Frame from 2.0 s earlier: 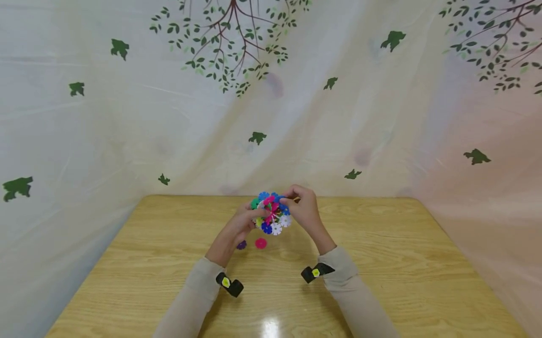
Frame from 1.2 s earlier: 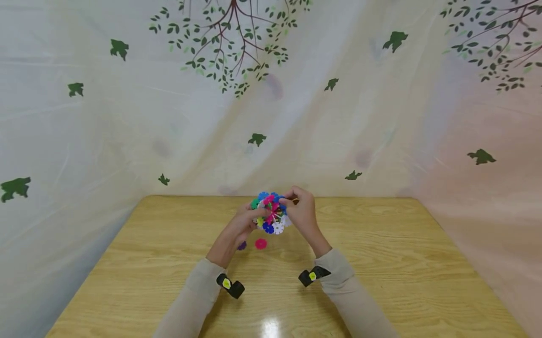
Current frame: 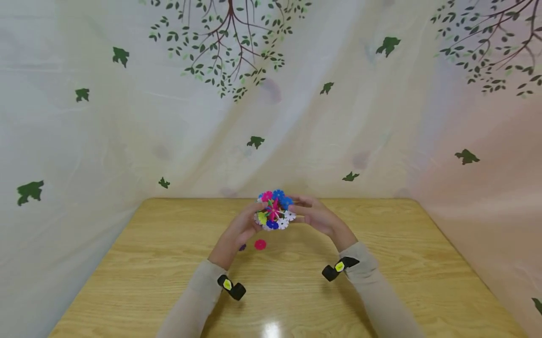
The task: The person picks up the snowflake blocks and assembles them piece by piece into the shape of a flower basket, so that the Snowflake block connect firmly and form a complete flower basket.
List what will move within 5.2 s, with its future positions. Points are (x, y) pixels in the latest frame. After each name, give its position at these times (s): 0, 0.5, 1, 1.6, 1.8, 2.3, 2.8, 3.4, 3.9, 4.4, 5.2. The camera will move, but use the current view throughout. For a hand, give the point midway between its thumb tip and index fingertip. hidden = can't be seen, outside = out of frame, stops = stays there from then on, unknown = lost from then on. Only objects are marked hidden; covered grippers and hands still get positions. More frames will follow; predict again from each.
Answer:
multicolored snowflake block basket: (275, 210) (286, 215) (307, 220) (315, 224) stops
left hand: (270, 201) (278, 205) (294, 211) (302, 216) (302, 216) (303, 215) (304, 218) (293, 213) (259, 211) (241, 244) (241, 254)
right hand: (289, 202) (303, 208) (319, 212) (329, 216) (329, 216) (328, 215) (329, 216) (333, 210) (300, 204) (259, 242) (263, 254)

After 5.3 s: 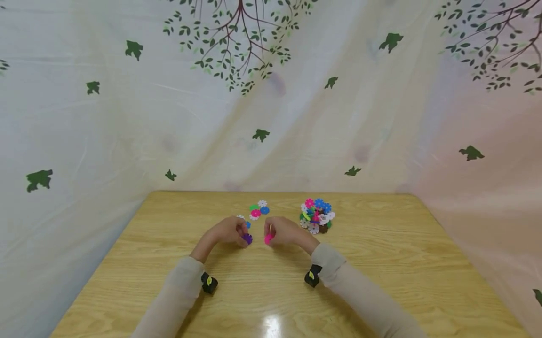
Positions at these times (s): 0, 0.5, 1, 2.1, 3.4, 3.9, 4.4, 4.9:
purple snowflake block: (247, 238) (256, 217) (262, 200) (264, 200) (250, 190) (253, 189) (251, 189) (255, 194)
pink snowflake block: (268, 238) (271, 217) (272, 198) (272, 198) (259, 189) (262, 191) (260, 194) (261, 199)
blue snowflake block: (247, 225) (247, 225) (247, 225) (247, 225) (245, 225) (247, 226) (260, 215) (266, 194)
left hand: (247, 240) (257, 216) (264, 198) (266, 199) (253, 189) (255, 191) (254, 191) (257, 194)
right hand: (270, 240) (270, 216) (272, 196) (273, 197) (247, 226) (249, 227) (261, 212) (268, 192)

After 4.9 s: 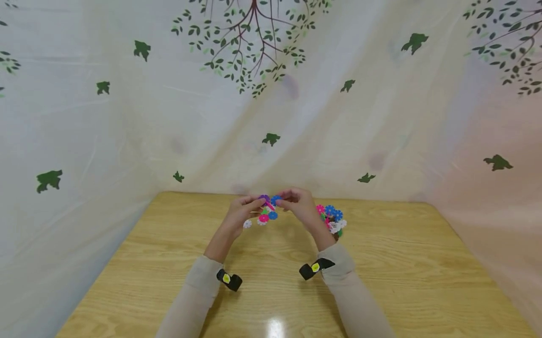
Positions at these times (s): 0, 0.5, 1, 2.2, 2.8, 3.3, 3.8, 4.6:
pink snowflake block: (270, 206) (270, 206) (271, 207) (266, 205) (270, 208) (273, 208) (263, 197) (269, 198)
left hand: (266, 200) (267, 200) (269, 201) (264, 198) (268, 202) (269, 201) (257, 195) (261, 196)

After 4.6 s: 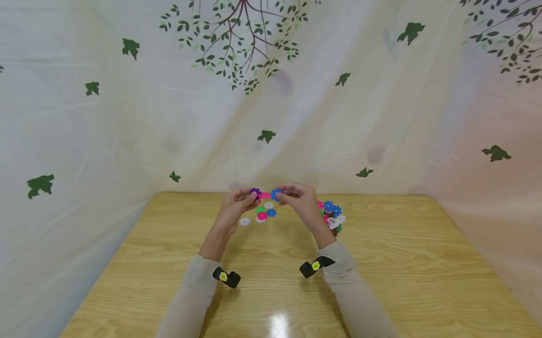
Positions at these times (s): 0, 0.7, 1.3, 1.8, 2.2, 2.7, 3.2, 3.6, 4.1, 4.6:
purple snowflake block: (256, 193) (258, 197) (258, 199) (250, 209) (244, 208) (244, 210) (250, 215) (253, 216) (257, 219) (246, 213)
pink snowflake block: (265, 195) (267, 198) (266, 201) (256, 203) (249, 201) (250, 204) (253, 207) (256, 209) (253, 207) (251, 205)
blue snowflake block: (276, 194) (277, 195) (273, 195) (262, 195) (254, 193) (254, 194) (258, 198) (260, 199) (265, 201) (254, 196)
pink snowflake block: (262, 216) (262, 216) (262, 216) (262, 216) (262, 216) (264, 220) (270, 196) (270, 196) (271, 198) (260, 192)
left hand: (258, 194) (265, 196) (265, 198) (259, 196) (255, 191) (256, 192) (260, 197) (262, 197) (268, 200) (255, 193)
right hand: (277, 191) (278, 192) (275, 192) (269, 194) (263, 213) (267, 219) (272, 195) (271, 194) stops

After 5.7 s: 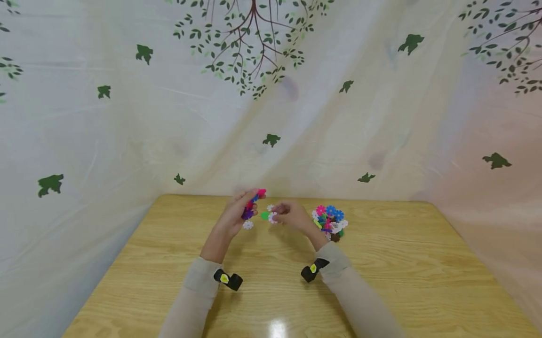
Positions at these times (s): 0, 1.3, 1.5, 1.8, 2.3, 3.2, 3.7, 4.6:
purple snowflake block: (247, 214) (253, 217) (253, 217) (255, 218) (254, 219) (248, 226) stops
pink snowflake block: (250, 206) (257, 211) (257, 210) hidden hidden (248, 217) stops
blue snowflake block: (255, 199) (261, 202) (260, 201) (262, 200) (260, 201) (251, 210) stops
pink snowflake block: (262, 193) (270, 198) (269, 197) (271, 200) (269, 200) (255, 202) stops
white snowflake block: (274, 218) (277, 197) (280, 195) (279, 195) (276, 195) (262, 195) stops
blue snowflake block: (276, 214) (276, 214) (276, 214) (276, 214) (276, 214) (276, 214) (276, 213) (276, 196)
left hand: (261, 191) (268, 196) (268, 197) (271, 199) (271, 199) (262, 195) stops
right hand: (273, 215) (280, 192) (282, 190) (282, 190) (279, 192) (277, 208) (277, 214) (276, 194)

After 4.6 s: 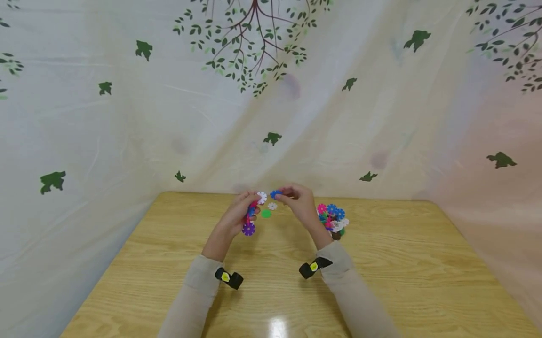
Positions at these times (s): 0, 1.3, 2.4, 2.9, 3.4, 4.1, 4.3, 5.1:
blue snowflake block: (276, 194) (270, 196) (263, 193) (265, 196) (267, 197) (271, 197) (271, 199) hidden
green snowflake block: (266, 214) (266, 214) (266, 214) (275, 221) (279, 199) (279, 198) (279, 199) (274, 199)
right hand: (277, 193) (271, 198) (267, 214) (276, 219) (281, 197) (281, 195) (281, 196) (275, 195)

